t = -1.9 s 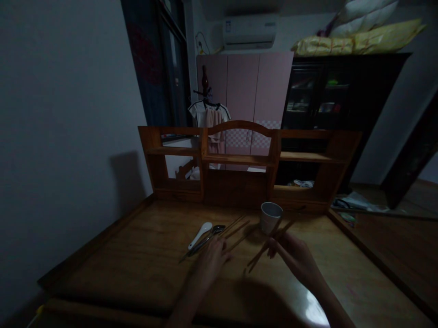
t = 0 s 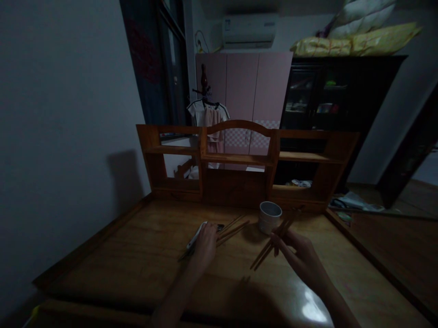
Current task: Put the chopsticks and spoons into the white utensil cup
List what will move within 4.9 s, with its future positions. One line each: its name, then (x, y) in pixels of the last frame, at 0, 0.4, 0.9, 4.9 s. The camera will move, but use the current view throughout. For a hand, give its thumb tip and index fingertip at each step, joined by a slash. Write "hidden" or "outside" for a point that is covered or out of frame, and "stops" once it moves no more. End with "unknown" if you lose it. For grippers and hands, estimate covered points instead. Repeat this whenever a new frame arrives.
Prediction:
bunch of wooden chopsticks: (274, 240) (273, 240) (274, 238) (265, 243)
wooden chopstick: (224, 231) (221, 232) (234, 213) hidden
right hand: (275, 238)/(274, 243) (272, 239)/(272, 242) (274, 237)/(274, 242) (264, 238)/(263, 239)

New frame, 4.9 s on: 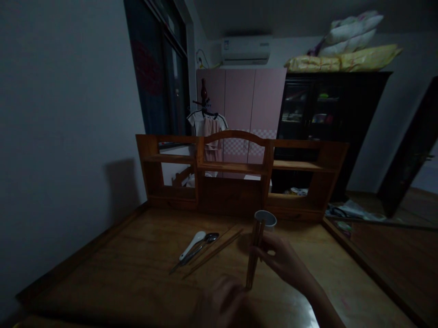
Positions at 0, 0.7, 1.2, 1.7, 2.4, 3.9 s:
bunch of wooden chopsticks: (255, 253) (256, 253) (253, 254) (253, 253) (262, 246) (261, 249)
left hand: (241, 291)/(244, 283) (253, 269)/(255, 267) (250, 263)/(252, 259) (245, 268)/(249, 255) (216, 258)/(223, 245) (230, 257)/(231, 247)
right hand: (254, 249)/(253, 250) (254, 248)/(253, 247) (251, 247)/(251, 243) (252, 245)/(252, 246) (262, 239)/(261, 239) (260, 245)/(259, 247)

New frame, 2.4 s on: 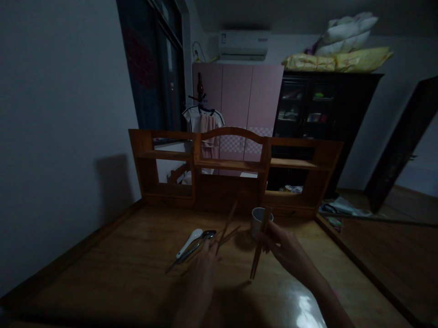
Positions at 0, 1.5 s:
left hand: (215, 255)/(222, 242) (228, 254)/(229, 244)

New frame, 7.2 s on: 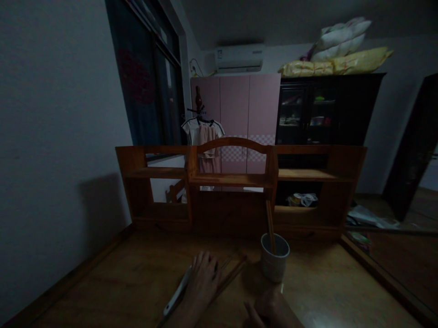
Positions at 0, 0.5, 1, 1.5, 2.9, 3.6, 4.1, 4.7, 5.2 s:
wooden chopstick: hidden hidden hidden hidden hidden (222, 273) (217, 264) (213, 250) (258, 313)
left hand: (216, 268)/(217, 264) (218, 270)/(219, 268) (222, 275)/(220, 268) (226, 278)/(222, 275) (226, 277)/(227, 271) (221, 274)/(223, 275) (214, 270)/(219, 264) (211, 263)/(216, 257) outside/(267, 308)

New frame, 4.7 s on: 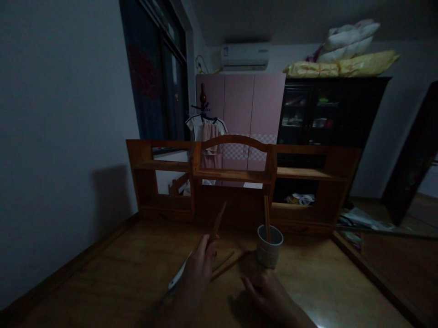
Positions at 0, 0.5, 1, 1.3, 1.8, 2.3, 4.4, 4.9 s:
wooden chopstick: (214, 233) (251, 280) (252, 301) (255, 301) (261, 297) (259, 304) (275, 226) (274, 225)
left hand: (213, 243)/(217, 239) (258, 289)/(259, 278) (252, 312)/(255, 292) (256, 318)/(264, 309) (260, 323)/(268, 327) outside unknown
right hand: (244, 279)/(256, 299) (262, 261)/(255, 251) (257, 284)/(257, 284) (262, 280)/(261, 281) (266, 286)/(263, 285) (263, 289)/(262, 290) (274, 225)/(274, 225) (272, 224)/(274, 225)

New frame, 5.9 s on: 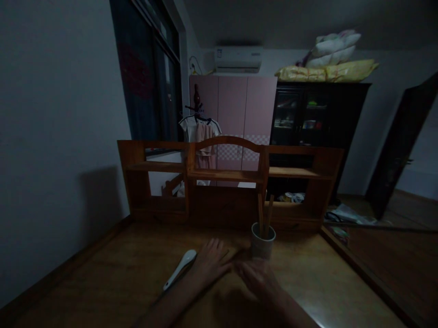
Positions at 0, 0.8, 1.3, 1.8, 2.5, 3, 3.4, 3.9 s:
wooden chopstick: (208, 269) (222, 252) (220, 250) (218, 244) stops
left hand: (232, 265)/(225, 250) (221, 257)/(221, 251) (222, 256)/(229, 246) (211, 254)/(223, 238) stops
right hand: (241, 269)/(238, 270) (241, 264)/(247, 283) (249, 248)/(244, 245) (265, 240)/(284, 214) (256, 245)/(274, 222) (276, 195)/(276, 188) (258, 190)/(260, 193) (252, 195)/(257, 195)

